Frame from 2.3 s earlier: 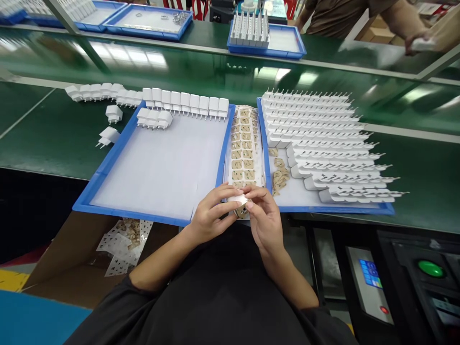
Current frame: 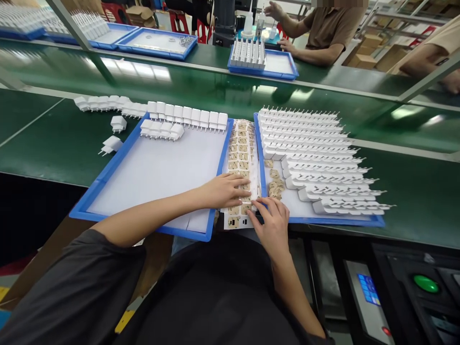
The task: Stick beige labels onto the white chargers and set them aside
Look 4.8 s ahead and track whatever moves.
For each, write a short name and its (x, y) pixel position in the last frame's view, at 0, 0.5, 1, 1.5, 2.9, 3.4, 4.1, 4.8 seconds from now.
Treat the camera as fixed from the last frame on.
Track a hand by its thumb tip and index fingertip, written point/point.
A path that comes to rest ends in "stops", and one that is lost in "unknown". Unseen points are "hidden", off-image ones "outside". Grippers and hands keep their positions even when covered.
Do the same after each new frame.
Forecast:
white charger: hidden hidden (292, 174) (260, 203) (232, 206) (231, 206) (228, 203) (228, 209)
beige label: (247, 210) (267, 219) (274, 221) (264, 224) (235, 208) (232, 208) (229, 212) (230, 213)
left hand: (242, 203)/(251, 196) (244, 200)/(251, 195) (297, 188)/(300, 179) (253, 201)/(256, 192) (230, 214)/(234, 199) (230, 213)/(232, 200) (230, 213)/(228, 206) (232, 218)/(226, 209)
right hand: (250, 209)/(250, 202) (274, 221)/(272, 221) (282, 222)/(281, 222) (270, 221)/(273, 223) (244, 203)/(245, 203) (240, 205)/(242, 203) (237, 205)/(237, 199) (237, 208)/(237, 202)

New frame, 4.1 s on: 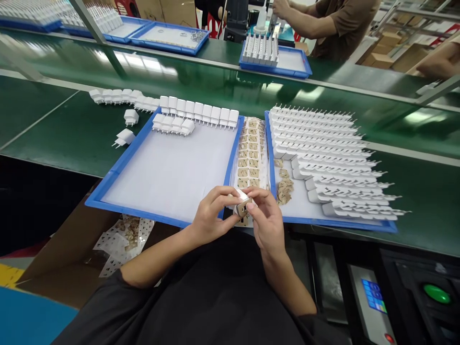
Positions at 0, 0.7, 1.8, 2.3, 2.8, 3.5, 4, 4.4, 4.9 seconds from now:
white charger: (241, 200) (242, 206) (196, 126) (197, 130) stops
white charger: hidden hidden hidden hidden hidden (301, 169) (298, 189) (264, 196) (255, 198)
beige label: (242, 209) (242, 210) (288, 186) hidden hidden hidden hidden hidden hidden
beige label: hidden hidden (255, 196) hidden hidden (274, 209) (276, 217) (256, 216) (255, 201)
left hand: (242, 210)/(242, 203) (245, 216)/(240, 206) (204, 124)/(196, 123) (245, 183)/(252, 174) (247, 192)/(256, 184) (304, 182)/(306, 166) (289, 188)/(282, 173) (254, 202)/(263, 188) (253, 210)/(261, 194)
right hand: (250, 202)/(250, 197) (250, 206)/(250, 199) (293, 190)/(290, 186) (251, 208)/(252, 199) (249, 204)/(247, 204) (284, 209)/(281, 208) (290, 215)/(290, 216) (266, 215)/(265, 216) (266, 197)/(266, 197)

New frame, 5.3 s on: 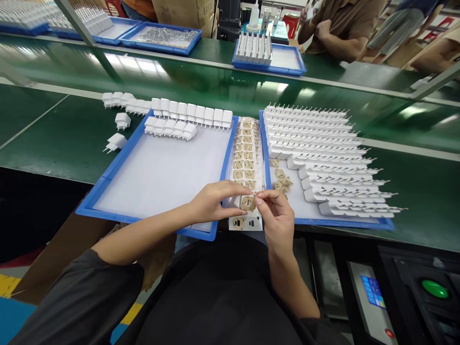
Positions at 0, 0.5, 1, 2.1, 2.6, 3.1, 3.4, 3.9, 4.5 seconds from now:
white charger: (245, 201) (245, 201) (244, 198) (243, 196) (209, 143) (199, 130) (201, 134) stops
beige label: (247, 203) (245, 203) (244, 201) (243, 209) (283, 184) hidden hidden hidden hidden
left hand: (247, 214)/(254, 196) (245, 213)/(253, 195) (246, 207)/(250, 194) (243, 204)/(245, 189) (217, 154)/(214, 140) (221, 125)/(212, 123) (242, 178)/(245, 170) (241, 201)/(252, 188) (240, 208)/(252, 185)
right hand: (258, 198)/(257, 197) (252, 198)/(255, 199) (253, 196)/(254, 190) (254, 210)/(253, 211) (285, 188)/(284, 182) (284, 193)/(280, 189) (248, 217)/(246, 208) (246, 221)/(242, 217) (247, 217)/(243, 215)

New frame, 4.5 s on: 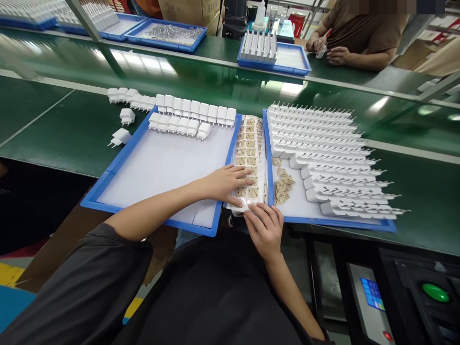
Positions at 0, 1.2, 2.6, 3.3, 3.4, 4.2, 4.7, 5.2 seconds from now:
white charger: hidden (314, 168) (246, 189) (246, 189) (245, 189) (247, 189) (249, 187) (248, 192)
beige label: (239, 213) (286, 216) (258, 197) (250, 192) (250, 192) (249, 191) (248, 194) (247, 197)
left hand: (242, 205)/(254, 183) (302, 173)/(303, 160) (250, 202)/(253, 185) (249, 202)/(251, 186) (249, 202)/(251, 186) (248, 197)/(251, 183) (246, 201)/(253, 197) (248, 201)/(252, 188)
right hand: (248, 215)/(245, 213) (294, 218)/(293, 217) (267, 194)/(268, 195) (260, 189)/(261, 190) (260, 190)/(261, 189) (257, 188)/(259, 183) (255, 190)/(256, 189) (254, 195)/(255, 186)

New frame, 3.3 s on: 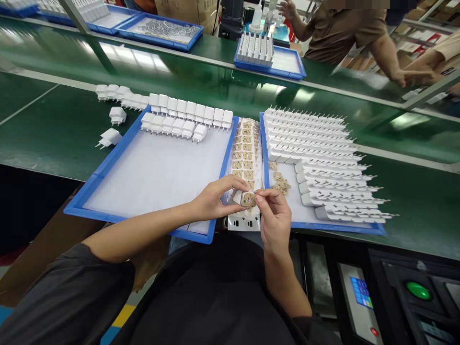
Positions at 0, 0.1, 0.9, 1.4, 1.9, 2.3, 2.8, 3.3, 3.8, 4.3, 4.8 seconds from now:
white charger: (244, 197) (243, 197) (245, 198) (247, 195) (245, 201) (247, 200) (230, 169) (212, 132) (211, 136) stops
beige label: (248, 199) (248, 199) (247, 199) (246, 201) (245, 204) (245, 204) (284, 185) hidden hidden hidden hidden
left hand: (246, 209)/(249, 193) (247, 209)/(249, 193) (245, 204)/(249, 191) (244, 208)/(251, 205) (245, 209)/(250, 197) (244, 208)/(246, 189) (234, 174)/(231, 151) (217, 136)/(214, 124) (248, 183)/(253, 177) (245, 187)/(252, 181) (244, 190)/(251, 182)
right hand: (258, 196)/(259, 196) (257, 196)/(259, 196) (254, 194)/(256, 189) (252, 197)/(254, 196) (252, 202)/(253, 193) (254, 213)/(251, 213) (287, 190)/(287, 181) (287, 194)/(283, 188) (252, 197)/(253, 191) (250, 199)/(254, 192) (249, 200)/(253, 195)

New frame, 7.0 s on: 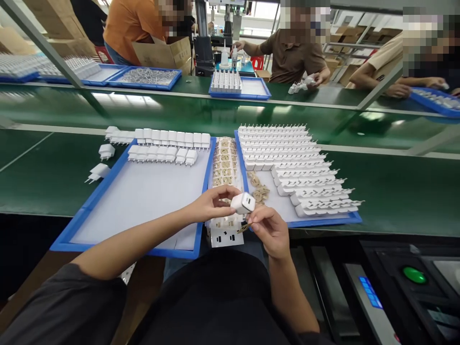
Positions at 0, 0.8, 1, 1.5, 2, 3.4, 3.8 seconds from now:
white charger: (243, 203) (229, 207) (228, 206) (228, 207) (227, 207) (226, 203) (214, 180)
beige label: (244, 227) (226, 208) (225, 206) (224, 206) (222, 206) (219, 208) (260, 188)
left hand: (236, 211)/(240, 197) (223, 213)/(226, 198) (222, 212)/(225, 198) (222, 212)/(225, 198) (222, 212)/(224, 198) (221, 210)/(217, 197) (211, 186)/(205, 176)
right hand: (253, 222)/(253, 223) (233, 203)/(234, 203) (232, 203)/(232, 203) (231, 202)/(232, 203) (227, 202)/(230, 203) (226, 212)/(224, 212) (258, 192)/(260, 185)

